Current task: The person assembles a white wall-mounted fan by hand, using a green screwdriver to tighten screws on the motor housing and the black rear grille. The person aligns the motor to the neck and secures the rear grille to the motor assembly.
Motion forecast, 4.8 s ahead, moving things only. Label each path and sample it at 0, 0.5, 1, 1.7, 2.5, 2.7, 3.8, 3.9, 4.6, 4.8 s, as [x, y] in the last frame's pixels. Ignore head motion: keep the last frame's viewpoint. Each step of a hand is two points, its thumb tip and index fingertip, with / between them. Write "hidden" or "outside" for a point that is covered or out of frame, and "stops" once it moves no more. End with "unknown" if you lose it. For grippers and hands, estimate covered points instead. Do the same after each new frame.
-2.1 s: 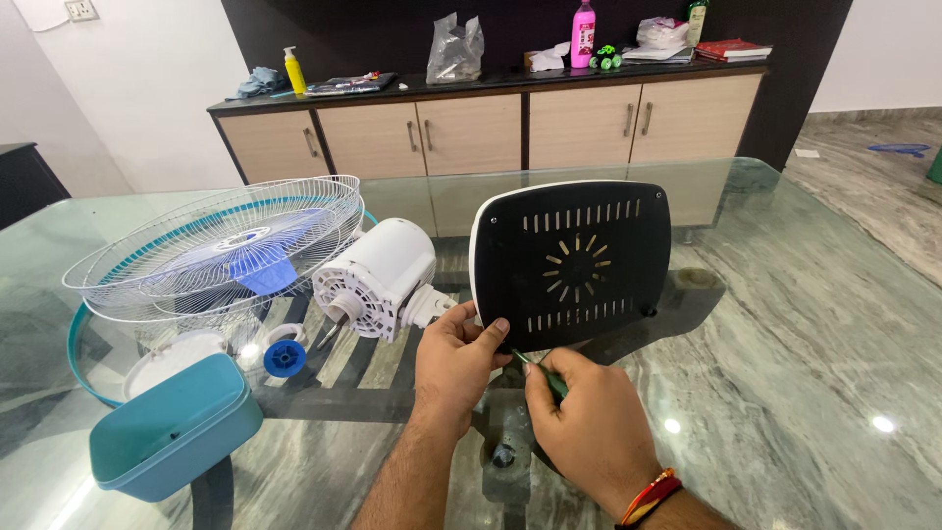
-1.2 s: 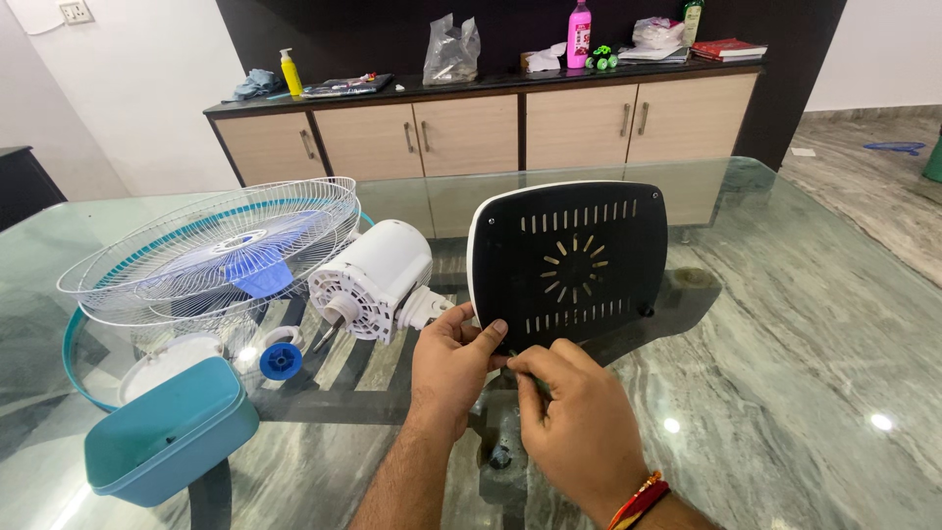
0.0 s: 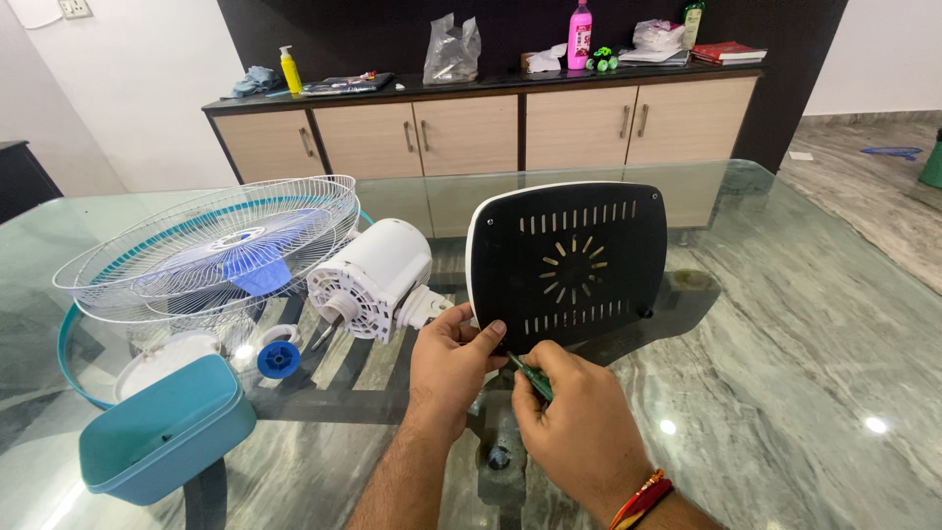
green screwdriver: [534, 378] [547, 376] [534, 377] [534, 386] [539, 386] [559, 379] [544, 378] stops
right hand: [516, 375]/[525, 377] [521, 364]/[536, 389] [516, 376]/[527, 381] [514, 382]/[527, 384] [519, 378]/[536, 388] [532, 352]/[537, 394] [514, 379]/[525, 372] [513, 371]/[531, 390] [520, 378]/[521, 370] [527, 358]/[538, 405]

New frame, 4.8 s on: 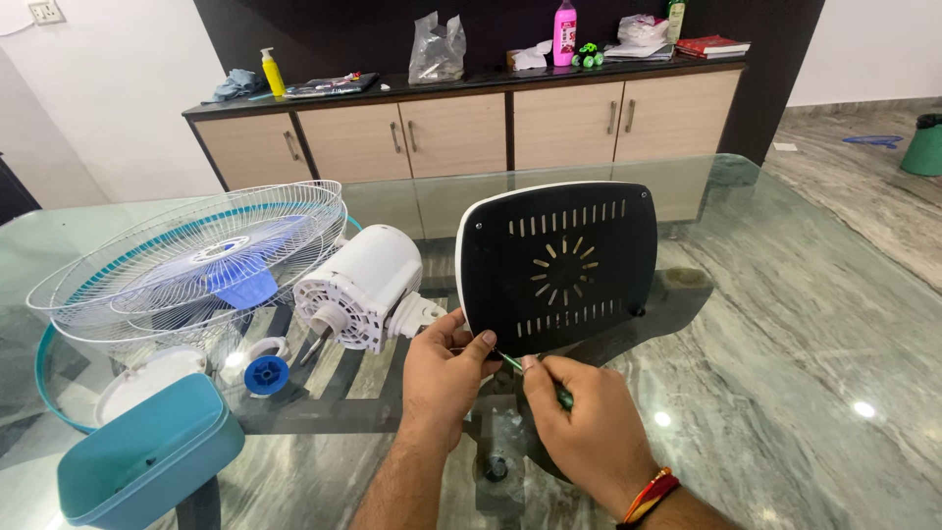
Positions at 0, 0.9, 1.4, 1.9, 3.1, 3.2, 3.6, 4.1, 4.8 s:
right hand: [521, 361]/[533, 408] [515, 378]/[513, 372] [523, 372]/[520, 370] [518, 363]/[525, 391] [519, 379]/[513, 368] [521, 368]/[527, 379] [524, 374]/[521, 355] [523, 381]/[520, 370] [531, 381]/[527, 357]

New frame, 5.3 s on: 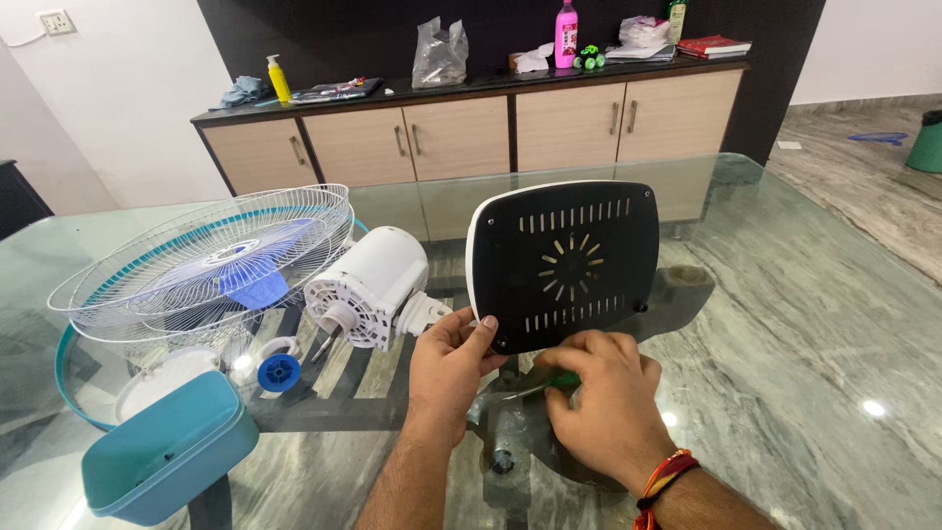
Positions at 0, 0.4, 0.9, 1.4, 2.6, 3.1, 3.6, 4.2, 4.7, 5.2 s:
green screwdriver: [556, 383] [563, 378] [562, 378] [569, 367] [542, 374] [553, 374] [560, 368] stops
white fan base with black vented plate: [565, 265] [584, 268] [585, 269] [568, 265] stops
left hand: [489, 321]/[490, 309] [518, 334]/[515, 326] [519, 337]/[516, 329] [490, 324]/[492, 308] [499, 339]/[493, 305] stops
right hand: [551, 400]/[541, 370] [529, 375]/[536, 347] [534, 371]/[540, 360] [557, 373]/[575, 383] [524, 372]/[526, 354] [539, 376]/[547, 380] [542, 355]/[553, 341] [547, 345]/[568, 383] [546, 347]/[562, 382] [553, 361]/[561, 394]

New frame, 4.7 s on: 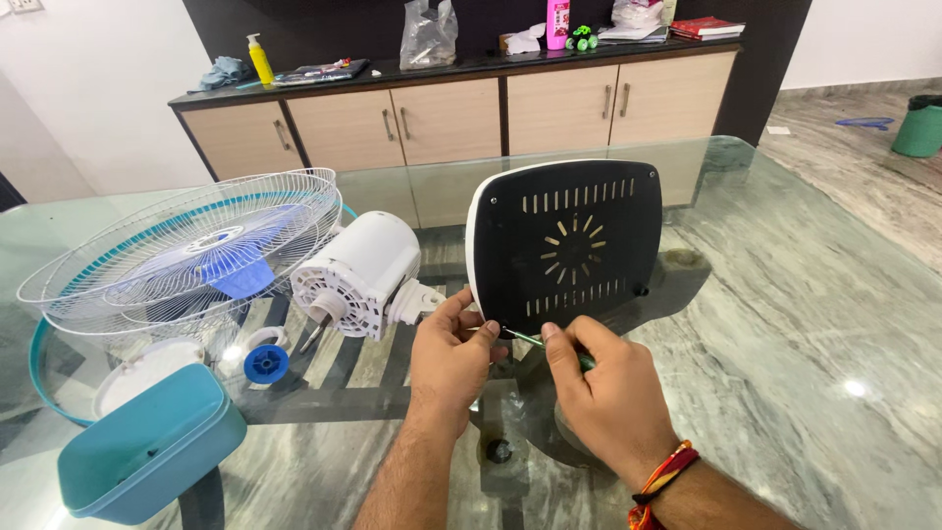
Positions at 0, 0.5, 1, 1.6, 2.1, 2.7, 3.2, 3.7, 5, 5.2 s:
right hand: [545, 333]/[561, 369] [551, 348]/[560, 381] [538, 339]/[554, 379] [538, 346]/[547, 381] [530, 362]/[525, 353] [530, 362]/[535, 364] [534, 364]/[540, 373] [547, 333]/[550, 379] [534, 367]/[528, 357] [542, 349]/[532, 340]

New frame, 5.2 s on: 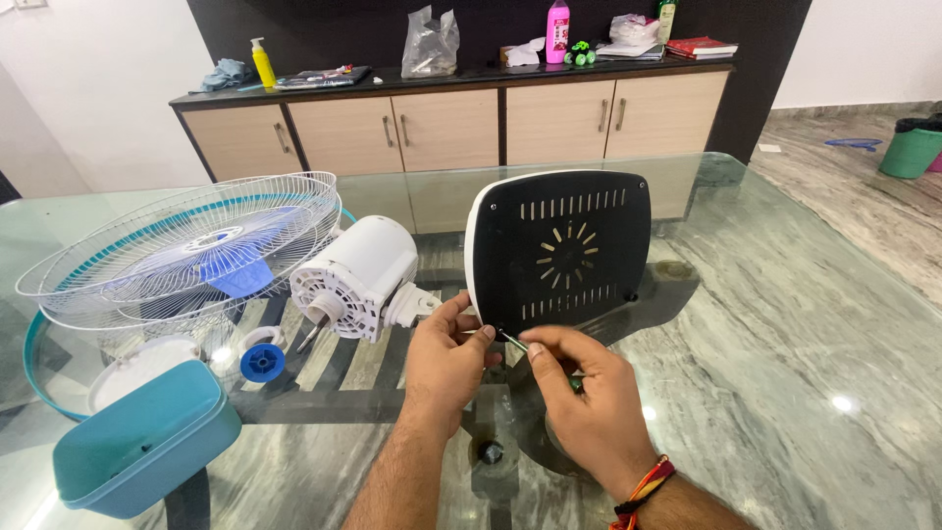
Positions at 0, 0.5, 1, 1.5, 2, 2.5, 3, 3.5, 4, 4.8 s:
green screwdriver: [546, 364] [547, 356] [541, 356] [544, 364] [543, 358] [549, 365] [567, 352] [561, 360] stops
right hand: [532, 353]/[523, 344] [529, 356]/[538, 345] [529, 362]/[539, 352] [523, 351]/[535, 344] [536, 348]/[534, 359] [524, 355]/[521, 355] [529, 341]/[529, 336] [542, 344]/[541, 355] stops

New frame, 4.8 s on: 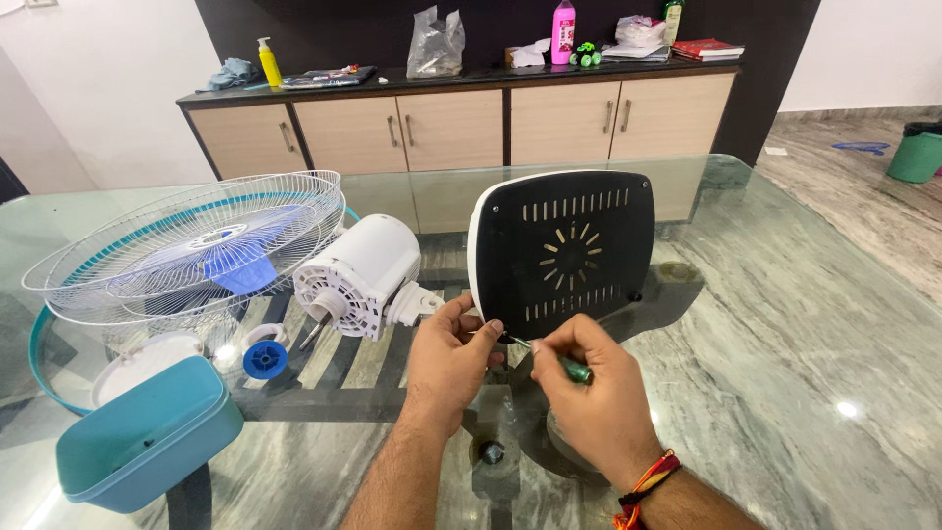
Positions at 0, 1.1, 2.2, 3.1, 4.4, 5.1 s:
right hand: [538, 353]/[541, 361] [558, 335]/[557, 336] [525, 359]/[537, 323] [542, 347]/[540, 346] [530, 356]/[528, 360] [536, 349]/[548, 325]

